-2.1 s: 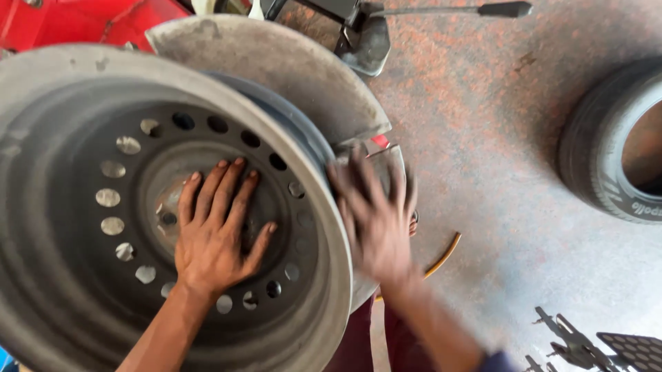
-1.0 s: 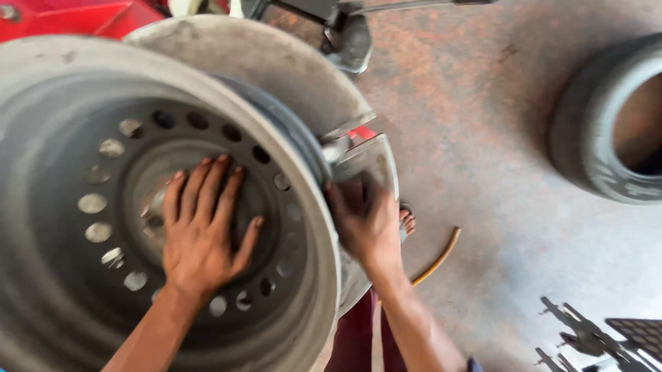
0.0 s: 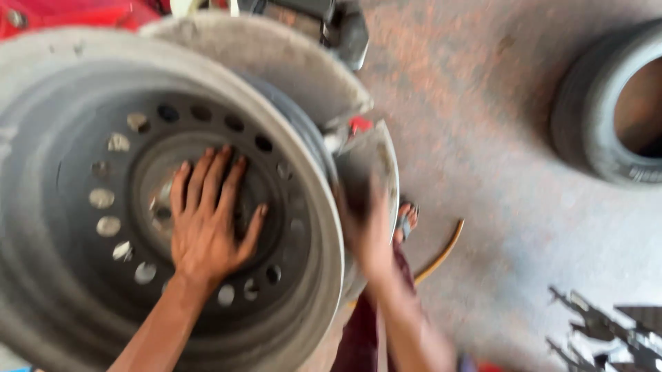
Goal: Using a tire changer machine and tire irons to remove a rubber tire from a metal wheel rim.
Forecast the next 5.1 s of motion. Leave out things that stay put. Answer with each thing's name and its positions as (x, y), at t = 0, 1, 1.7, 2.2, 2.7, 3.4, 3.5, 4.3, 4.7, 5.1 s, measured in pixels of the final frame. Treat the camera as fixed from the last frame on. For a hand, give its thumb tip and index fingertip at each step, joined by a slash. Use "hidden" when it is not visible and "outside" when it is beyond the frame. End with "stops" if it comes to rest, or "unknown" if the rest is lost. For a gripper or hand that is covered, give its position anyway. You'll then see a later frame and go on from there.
grey steel wheel rim: (165, 205) (148, 205) (156, 211) (169, 201) (161, 198) (171, 200) (169, 197) (171, 199) stops
green-backed sandpaper piece: (342, 159) (332, 137) (348, 166) (360, 188) (318, 100) (331, 125) (352, 166) (355, 206) (358, 228) (357, 223)
left hand: (261, 205)/(237, 156) (250, 188)/(205, 141) (256, 215)/(239, 162) (256, 219)/(250, 169) (254, 217)/(239, 162) (231, 171)/(170, 126) (233, 173)/(176, 125) (234, 176)/(183, 127) stops
right hand: (319, 143)/(339, 134) (297, 129)/(310, 112) (314, 109)/(306, 90) (326, 228)/(323, 178) (307, 179)/(297, 121) (313, 191)/(305, 128) (320, 225)/(327, 166) (323, 266)/(328, 213) (330, 260)/(335, 221) (339, 222)/(351, 211)

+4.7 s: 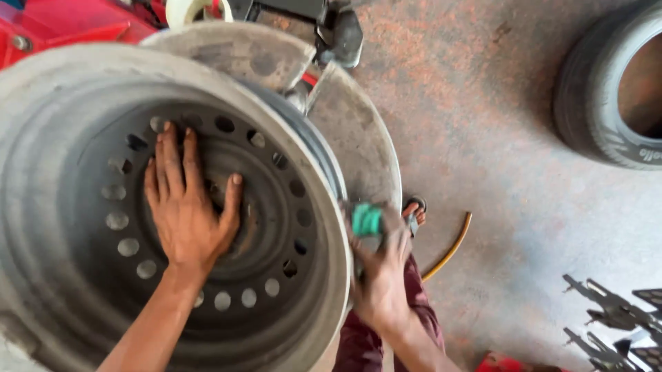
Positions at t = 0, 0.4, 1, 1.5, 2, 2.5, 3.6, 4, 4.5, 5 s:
green-backed sandpaper piece: (365, 219) (364, 215) (366, 205) (345, 147) (362, 253) (359, 189) (358, 183) (368, 235) (350, 180) hidden
left hand: (237, 177)/(188, 132) (236, 175)/(190, 129) (238, 174)/(193, 130) (240, 172)/(195, 129) (235, 171)/(189, 128) (238, 173)/(193, 131) (235, 174)/(188, 130) (232, 172)/(184, 128) (232, 174)/(186, 132) (247, 188)/(213, 135)
right hand: (339, 252)/(342, 213) (346, 214)/(358, 203) (340, 191)/(349, 190) (330, 149)/(349, 140) (347, 224)/(368, 210) (336, 185)/(351, 178) (326, 162)/(334, 147) (352, 214)/(363, 204) (341, 221)/(331, 186) (330, 182)/(316, 141)

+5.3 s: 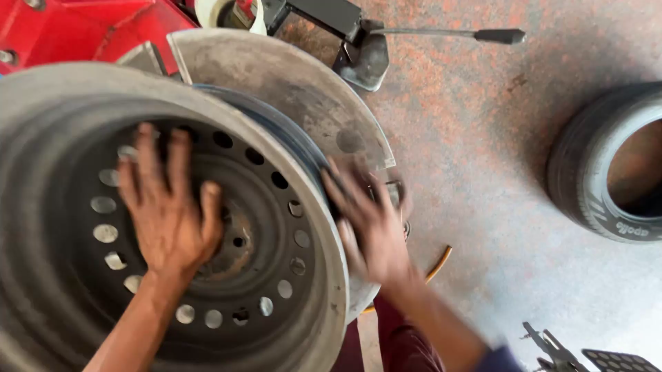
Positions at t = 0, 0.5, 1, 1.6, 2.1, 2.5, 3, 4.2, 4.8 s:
grey steel wheel rim: (174, 213) (176, 216) (173, 209) (179, 207) (180, 210) (179, 208) (177, 208) (185, 204) (185, 206)
green-backed sandpaper piece: hidden hidden hidden (365, 235) (357, 205) (365, 236) (352, 176) (367, 254) (368, 194)
left hand: (222, 184)/(189, 135) (233, 183)/(191, 140) (233, 177)/(187, 139) (242, 176)/(202, 141) (241, 178)/(202, 143) (241, 174)/(203, 138) (238, 175)/(196, 143) (256, 186)/(225, 150) (257, 186)/(226, 150)
right hand: (337, 231)/(329, 182) (334, 226)/(328, 177) (344, 236)/(337, 201) (343, 227)/(347, 225) (342, 201)/(349, 210) (341, 206)/(354, 219) (336, 183)/(351, 195) (320, 299)/(335, 255) (325, 246)/(336, 193)

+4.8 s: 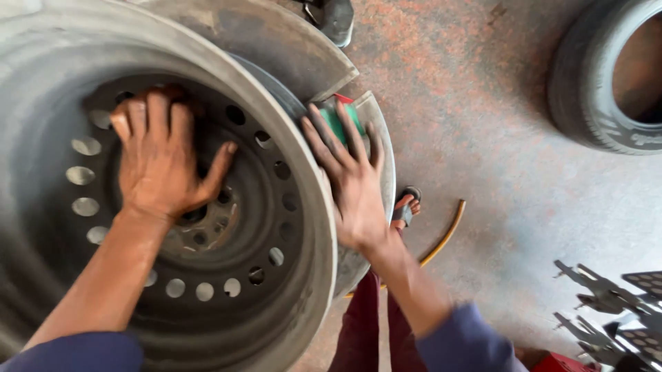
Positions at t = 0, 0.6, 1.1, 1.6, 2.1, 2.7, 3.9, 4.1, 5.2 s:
grey steel wheel rim: (158, 178) (160, 173) (154, 185) (160, 179) (159, 172) (145, 175) (139, 182) (134, 178) (146, 183)
green-backed sandpaper piece: (340, 123) (350, 209) (350, 228) (353, 234) (344, 150) (337, 135) (271, 62) (334, 122) (346, 171)
left hand: (230, 147)/(188, 114) (228, 148)/(187, 114) (222, 144)/(187, 116) (222, 144)/(189, 121) (220, 141)/(187, 117) (225, 144)/(193, 113) (214, 136)/(185, 121) (203, 126)/(172, 118) (237, 159)/(209, 135)
right hand: (308, 187)/(308, 131) (299, 266)/(317, 213) (330, 234)/(334, 217) (331, 218)/(334, 217) (320, 145)/(337, 147) (298, 124)/(317, 111) (260, 81)/(278, 56) (294, 109)/(311, 98) (313, 157)/(324, 144)

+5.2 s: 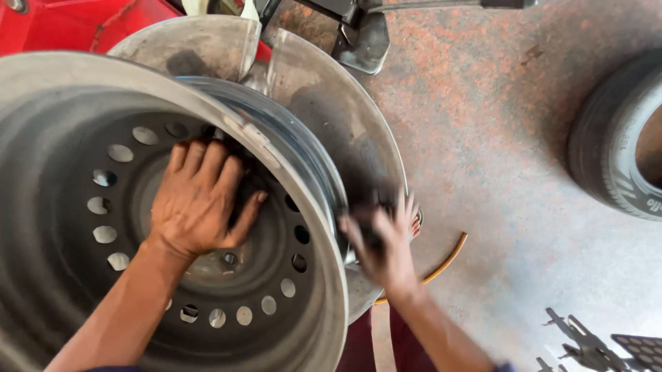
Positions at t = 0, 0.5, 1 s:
green-backed sandpaper piece: (366, 224) (359, 201) (361, 272)
right hand: (335, 203)/(348, 193) (338, 203)/(371, 195) (345, 232)/(382, 216)

